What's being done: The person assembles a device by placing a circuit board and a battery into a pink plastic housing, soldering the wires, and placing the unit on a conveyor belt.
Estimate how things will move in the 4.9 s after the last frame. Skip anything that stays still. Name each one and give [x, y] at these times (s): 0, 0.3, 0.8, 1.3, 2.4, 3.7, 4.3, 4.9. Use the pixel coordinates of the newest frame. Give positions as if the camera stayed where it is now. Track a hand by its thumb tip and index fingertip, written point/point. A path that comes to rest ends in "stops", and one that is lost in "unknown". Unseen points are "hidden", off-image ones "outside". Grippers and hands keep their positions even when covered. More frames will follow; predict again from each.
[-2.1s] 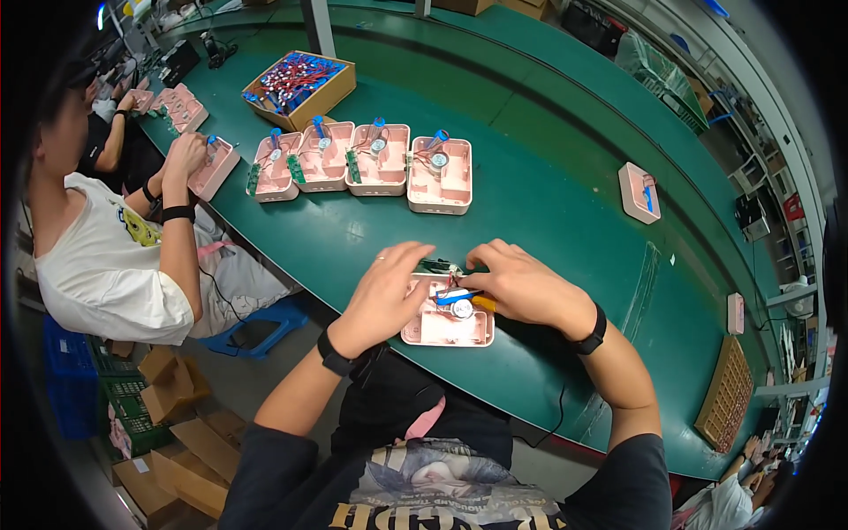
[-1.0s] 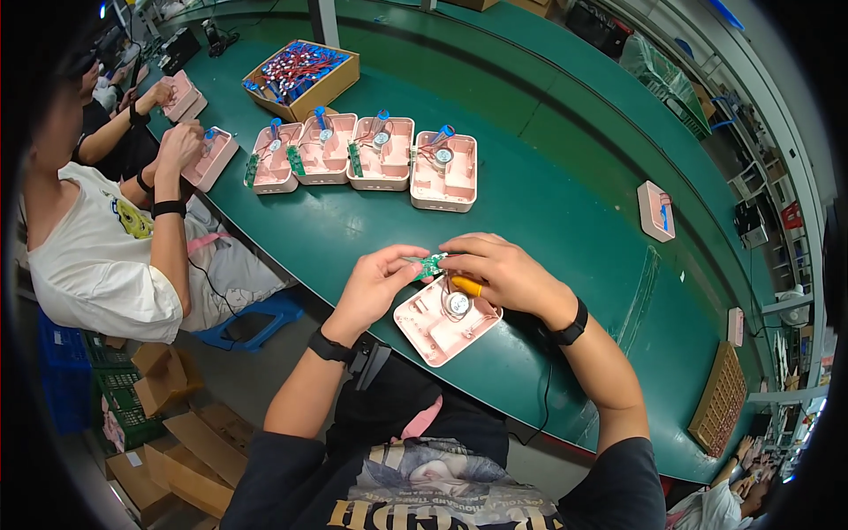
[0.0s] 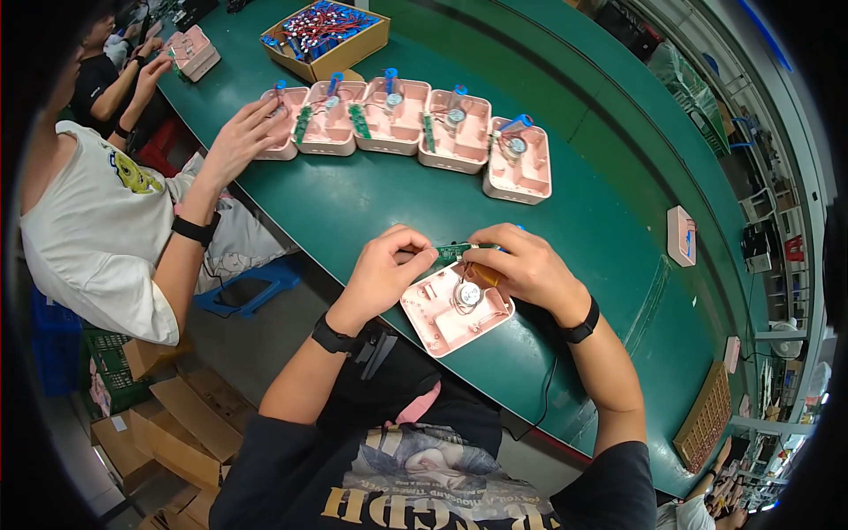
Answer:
pink plastic housing: [457, 306] [430, 298] [433, 292] [445, 303] [442, 317] [438, 305] stops
green circuit board: [450, 252] [424, 249] [461, 258] [467, 260] [428, 273] [417, 277] [414, 261] [415, 261]
left hand: [430, 255]/[431, 250] [399, 270]/[398, 258] [399, 277]/[401, 244] [410, 272]/[422, 245] [410, 293]/[421, 280] [405, 294]/[413, 282] [397, 287]/[402, 275] [398, 287]/[402, 273]
right hand: [477, 274]/[469, 256] [452, 268]/[445, 253] [478, 287]/[479, 274] [483, 287]/[487, 271] [457, 287]/[450, 273] [447, 316]/[456, 284] [486, 323]/[479, 291] [464, 323]/[456, 315]

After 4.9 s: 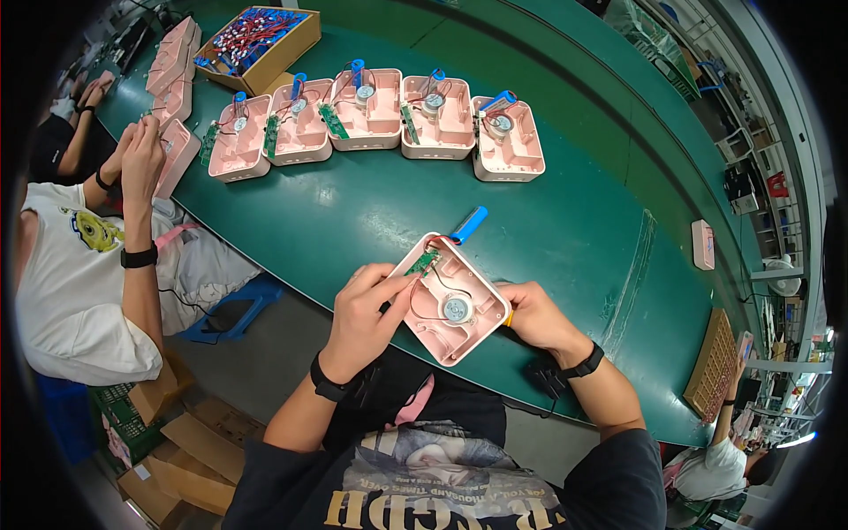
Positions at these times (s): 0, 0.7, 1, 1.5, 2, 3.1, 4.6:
pink plastic housing: [448, 299] [456, 311] [436, 301] [428, 301] [425, 301] [430, 299] [635, 149]
pink plastic housing: [507, 139] [507, 139] [507, 139] [507, 139] [507, 139] [507, 139] [477, 229]
blue cylindrical battery: [469, 224] [472, 247] [470, 286] [436, 287] [438, 277] [438, 276] [644, 155]
right hand: [481, 316]/[471, 309] [484, 240]/[464, 220] [479, 284]/[470, 261] [474, 291]/[456, 266] [476, 286]/[459, 261] [478, 298]/[470, 275] [619, 153]/[646, 154]

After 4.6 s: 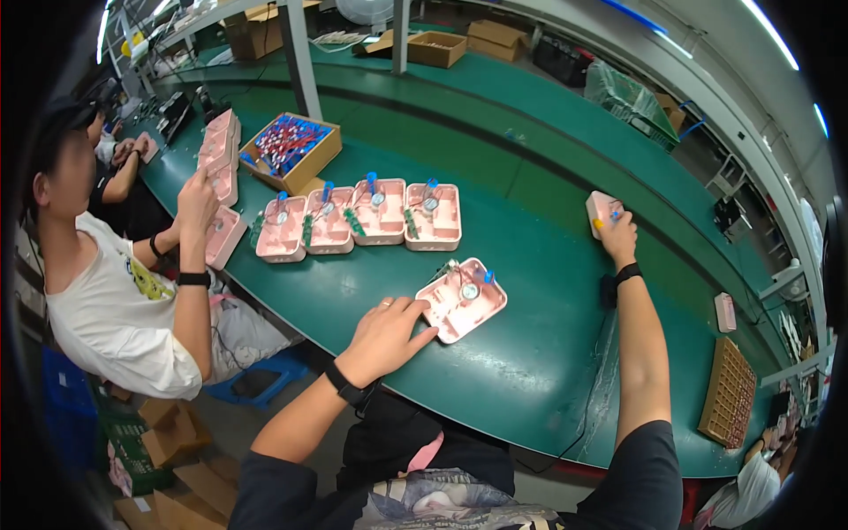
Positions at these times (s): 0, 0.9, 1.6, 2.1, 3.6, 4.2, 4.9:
pink plastic housing: [604, 212] [574, 240] stops
pink plastic housing: [461, 299] [419, 364] [421, 363] [433, 357] [422, 370] [422, 366] [420, 353]
blue cylindrical battery: [615, 215] [602, 234] [602, 234] [602, 234] hidden hidden hidden
green circuit board: [443, 270] [404, 326] [418, 322] [442, 317] [409, 339] [407, 340] [400, 342]
blue cylindrical battery: [488, 277] [465, 299] [402, 291] stops
left hand: [431, 333]/[424, 309] [395, 332]/[390, 331] [411, 365]/[385, 331] [432, 398]/[398, 332] [402, 360]/[402, 350] stops
right hand: [596, 220]/[622, 214] [462, 316]/[455, 297] [446, 339]/[442, 326] [466, 331]/[464, 320] [433, 347]/[428, 336] [440, 342]/[427, 330] [446, 353]/[438, 333]

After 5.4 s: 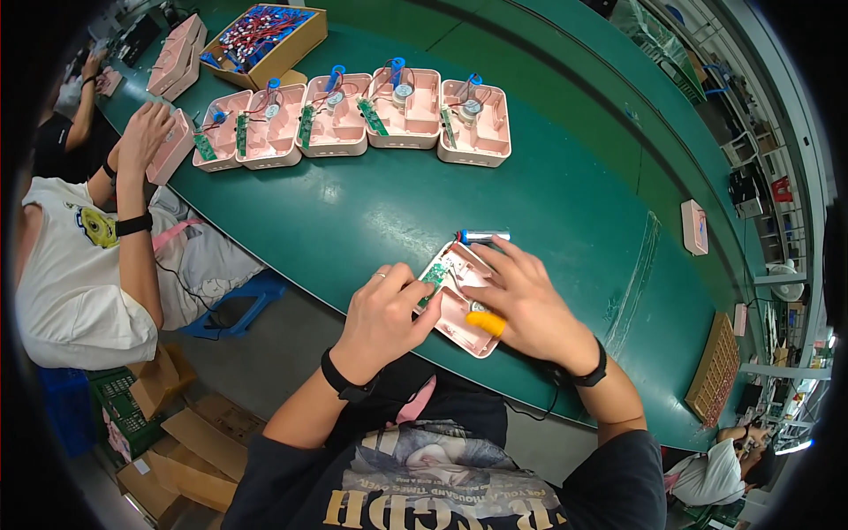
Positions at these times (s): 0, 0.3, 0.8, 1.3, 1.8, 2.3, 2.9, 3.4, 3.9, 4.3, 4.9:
pink plastic housing: [462, 299] [475, 304] [468, 301] [469, 301] [478, 302] [487, 301] [488, 298] [484, 297] [479, 285] [618, 152] [634, 170]
pink plastic housing: [474, 123] [474, 123] [474, 123] [474, 123] [474, 123] [474, 123] [474, 123] [474, 123] [474, 123] [467, 145] [430, 274]
green circuit board: [432, 281] [430, 280] [434, 279] [437, 273] [435, 284] [433, 281] [430, 283] [427, 285] [432, 264] [605, 129] hidden
blue cylindrical battery: [484, 237] [479, 241] [480, 282] [488, 288] [503, 288] [503, 281] [507, 277] [502, 274] [503, 268] [634, 158] [648, 172]
green circuit board: [448, 129] [448, 129] [448, 129] [448, 129] [448, 129] [448, 129] [448, 129] [448, 129] [448, 129] [438, 148] [408, 242]
blue cylindrical battery: [473, 83] [473, 83] [473, 83] [473, 83] [473, 83] [473, 83] [473, 83] [473, 83] [473, 83] [469, 102] [467, 272]
left hand: [432, 295]/[426, 291] [433, 295]/[426, 292] [434, 294]/[427, 291] [436, 294]/[430, 285] [444, 260]/[441, 255] [439, 259]/[446, 247] [442, 257]/[446, 247] [442, 255]/[447, 242] [418, 198]/[418, 171] [448, 206]/[445, 172] [391, 279]/[385, 259]
right hand: [482, 308]/[475, 284] [488, 248]/[475, 230] [497, 297]/[484, 272] [511, 314]/[506, 291] [507, 314]/[509, 290] [504, 301]/[500, 272] [492, 296]/[471, 268] [485, 295]/[470, 263] [472, 327]/[485, 258] [599, 176]/[634, 142] [537, 238]/[541, 188]

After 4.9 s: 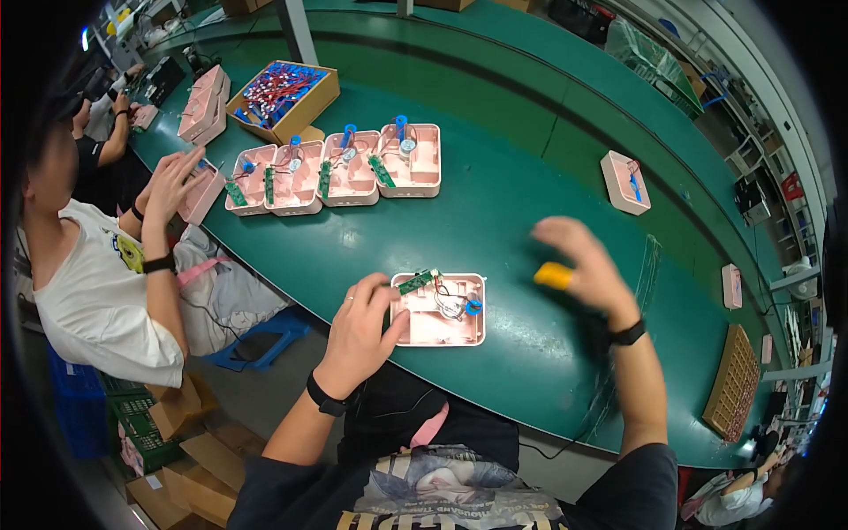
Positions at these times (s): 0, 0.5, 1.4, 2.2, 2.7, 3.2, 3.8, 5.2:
pink plastic housing: [439, 310] [442, 308] [380, 315] [401, 308] [400, 332] [402, 339] [401, 344] [400, 327]
green circuit board: [417, 281] [435, 271] [369, 274] [394, 248] [371, 298] [384, 305] [375, 305] [370, 304]
blue cylindrical battery: [473, 307] [498, 271] hidden hidden hidden hidden hidden [421, 278]
left hand: [405, 315]/[399, 297] [412, 291]/[406, 279] [356, 286]/[354, 273] [375, 310]/[363, 264] [378, 321]/[372, 290] [381, 327]/[372, 300] [378, 330]/[378, 316] [374, 323]/[373, 315]
right hand: [539, 274]/[539, 227] [485, 288]/[479, 266] [397, 290]/[389, 271] [423, 269]/[424, 254] [407, 305]/[399, 292] [422, 312]/[414, 298] [414, 318]/[407, 304] [418, 343]/[407, 323]

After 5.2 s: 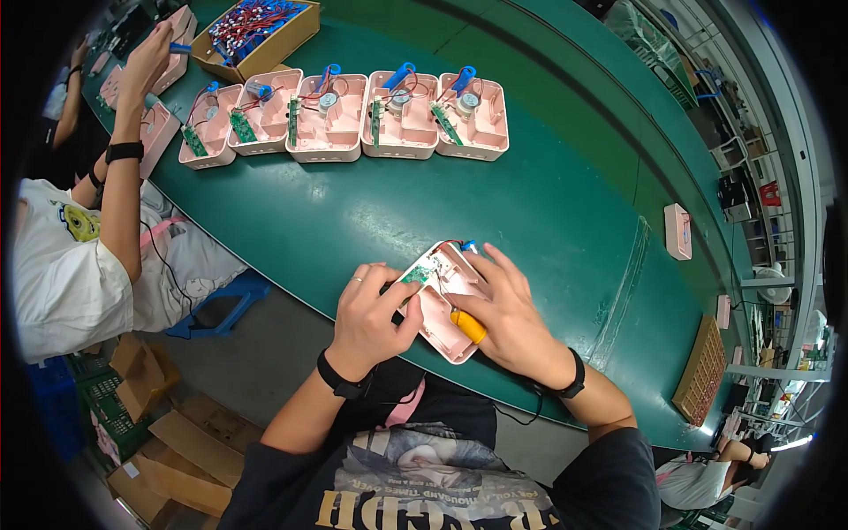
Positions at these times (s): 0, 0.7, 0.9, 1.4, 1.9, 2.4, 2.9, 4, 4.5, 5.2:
pink plastic housing: [447, 302] [458, 302] [453, 303] [440, 301] [451, 302] [445, 302] [444, 302] [464, 301] [601, 146] [630, 146]
pink plastic housing: [472, 117] [472, 117] [472, 117] [472, 117] [472, 117] [472, 117] [472, 117] [472, 117] [471, 136] [393, 288]
blue cylindrical battery: [468, 248] [475, 250] [482, 266] [453, 276] [455, 279] [466, 292] [459, 284] [482, 293] [612, 154] [639, 155]
green circuit board: [445, 125] [445, 125] [445, 125] [445, 125] [445, 125] [445, 125] [445, 125] [445, 125] [438, 145] [350, 254]
blue cylindrical battery: [464, 78] [464, 78] [464, 78] [464, 78] [464, 78] [464, 78] [464, 78] [464, 78] [466, 97] [424, 274]
left hand: [413, 297]/[413, 287] [411, 297]/[410, 286] [411, 297]/[410, 286] [414, 296]/[412, 286] [413, 295]/[411, 285] [415, 294]/[413, 286] [416, 295]/[415, 287] [387, 250]/[389, 224] [456, 200]/[451, 164] [344, 300]/[349, 278]
right hand: [462, 318]/[452, 296] [485, 264]/[469, 232] [488, 288]/[471, 251] [473, 307]/[460, 267] [464, 290]/[453, 260] [472, 283]/[457, 263] [471, 285]/[454, 253] [493, 340]/[491, 323] [603, 181]/[603, 174] [427, 304]/[427, 264]

